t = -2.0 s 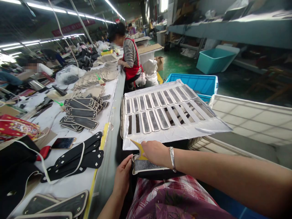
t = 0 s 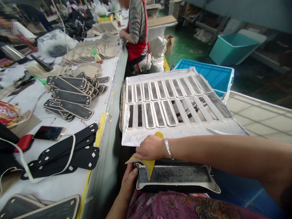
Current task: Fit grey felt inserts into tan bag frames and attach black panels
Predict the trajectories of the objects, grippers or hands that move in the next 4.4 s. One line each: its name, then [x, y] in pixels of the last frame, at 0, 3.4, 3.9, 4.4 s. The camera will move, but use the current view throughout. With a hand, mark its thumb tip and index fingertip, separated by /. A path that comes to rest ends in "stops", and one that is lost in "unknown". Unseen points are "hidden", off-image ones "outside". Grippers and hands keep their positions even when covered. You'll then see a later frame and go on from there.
yellow forked plastic tool: [147, 162] [144, 158] [154, 166] [155, 164]
right hand: [134, 157]/[141, 153] [130, 160]/[137, 155] [140, 158]/[144, 159] [141, 156]/[150, 157]

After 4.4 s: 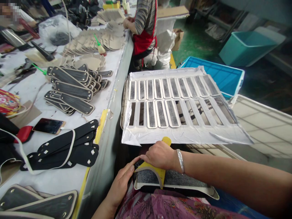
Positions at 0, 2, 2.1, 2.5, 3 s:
yellow forked plastic tool: [155, 168] [131, 180] [149, 169] [131, 173] [125, 167]
black bag with grey felt insert: [176, 181] [165, 189] [158, 193] [164, 201] [161, 200]
left hand: [134, 165]/[139, 157] [130, 171]/[138, 166] [128, 175]/[137, 163] [123, 170]/[134, 163] [128, 175]/[138, 170]
right hand: [142, 158]/[151, 159] [125, 154]/[122, 176] [147, 145]/[139, 163] [135, 148]/[126, 163] [121, 148]/[125, 160]

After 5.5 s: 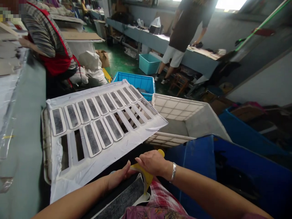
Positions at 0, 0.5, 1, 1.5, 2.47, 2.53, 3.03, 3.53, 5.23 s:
yellow forked plastic tool: [146, 173] [146, 174] [147, 181] [147, 189] [147, 172] [147, 173] [148, 178] [165, 158] [161, 194]
black bag with grey felt insert: [120, 198] [120, 199] [116, 205] outside [113, 217] [113, 215] [111, 216] outside outside
left hand: [130, 160]/[147, 175] [133, 164]/[143, 172] [135, 170]/[140, 177] [138, 176]/[146, 173] [138, 180]/[143, 177] [137, 179]/[143, 177] [135, 177]/[140, 179] [141, 203]/[138, 177] [142, 193]/[146, 175]
right hand: [136, 159]/[143, 163] [133, 163]/[141, 165] [135, 165]/[142, 169] [138, 170]/[143, 175] [139, 150]/[140, 168] [139, 150]/[140, 169] [141, 152]/[140, 170] [166, 144]/[158, 157] [155, 191]/[156, 188]

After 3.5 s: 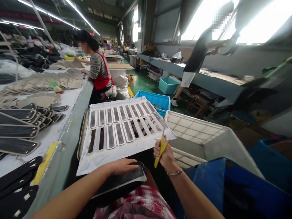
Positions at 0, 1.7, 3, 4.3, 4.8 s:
yellow forked plastic tool: [161, 149] [156, 181] [148, 179] [158, 153] [153, 154]
black bag with grey felt insert: [120, 179] [114, 181] [108, 178] [108, 186] [108, 187]
left hand: [139, 173]/[140, 164] [141, 176]/[146, 160] [134, 179]/[135, 156] [140, 187]/[138, 163] [139, 187]/[139, 164]
right hand: [163, 139]/[156, 148] [151, 175]/[152, 177] [142, 173]/[143, 176] [151, 152]/[153, 160] [146, 152]/[148, 159]

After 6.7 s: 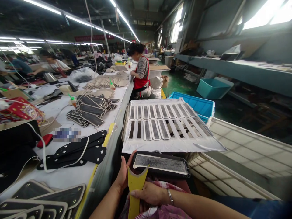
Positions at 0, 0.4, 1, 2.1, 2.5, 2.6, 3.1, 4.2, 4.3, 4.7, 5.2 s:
yellow forked plastic tool: [136, 187] [133, 177] [137, 171] [140, 174] [141, 174] [142, 174] [176, 160] [133, 135] [130, 135] [137, 134] [136, 135]
black bag with grey felt insert: [161, 165] [160, 162] [161, 160] [164, 163] [165, 163] [167, 162] [154, 163] stops
left hand: [123, 156]/[136, 151] [125, 152]/[135, 149] [133, 148]/[138, 148] [147, 152]/[147, 150] [150, 148]/[146, 153] [150, 146]/[146, 152] [128, 161]/[133, 155] [132, 152]/[137, 150] [132, 152]/[137, 151] [131, 152]/[137, 150] [130, 152]/[136, 153]
right hand: [132, 193]/[129, 199] [130, 176]/[130, 185] [134, 173]/[128, 183] [134, 178]/[133, 179] [137, 173]/[133, 175] [138, 175]/[135, 178] [170, 155]/[166, 159] [128, 134]/[129, 138] [125, 137]/[126, 138] [131, 133]/[133, 136] unknown

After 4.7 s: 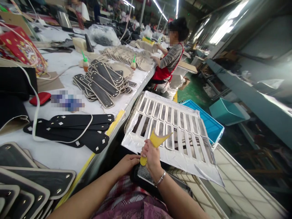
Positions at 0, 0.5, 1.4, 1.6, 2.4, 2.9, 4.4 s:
yellow forked plastic tool: [154, 143] [154, 145] [153, 150] [157, 160] [146, 157] [146, 156] [150, 160]
black bag with grey felt insert: [157, 181] [160, 185] [166, 184] [166, 184] [168, 183] stops
left hand: [141, 162]/[146, 160] [140, 163]/[145, 164] [131, 133]/[133, 129] [145, 135]/[146, 129] [146, 158]/[145, 156] [152, 154]/[154, 154] [154, 157]/[153, 157]

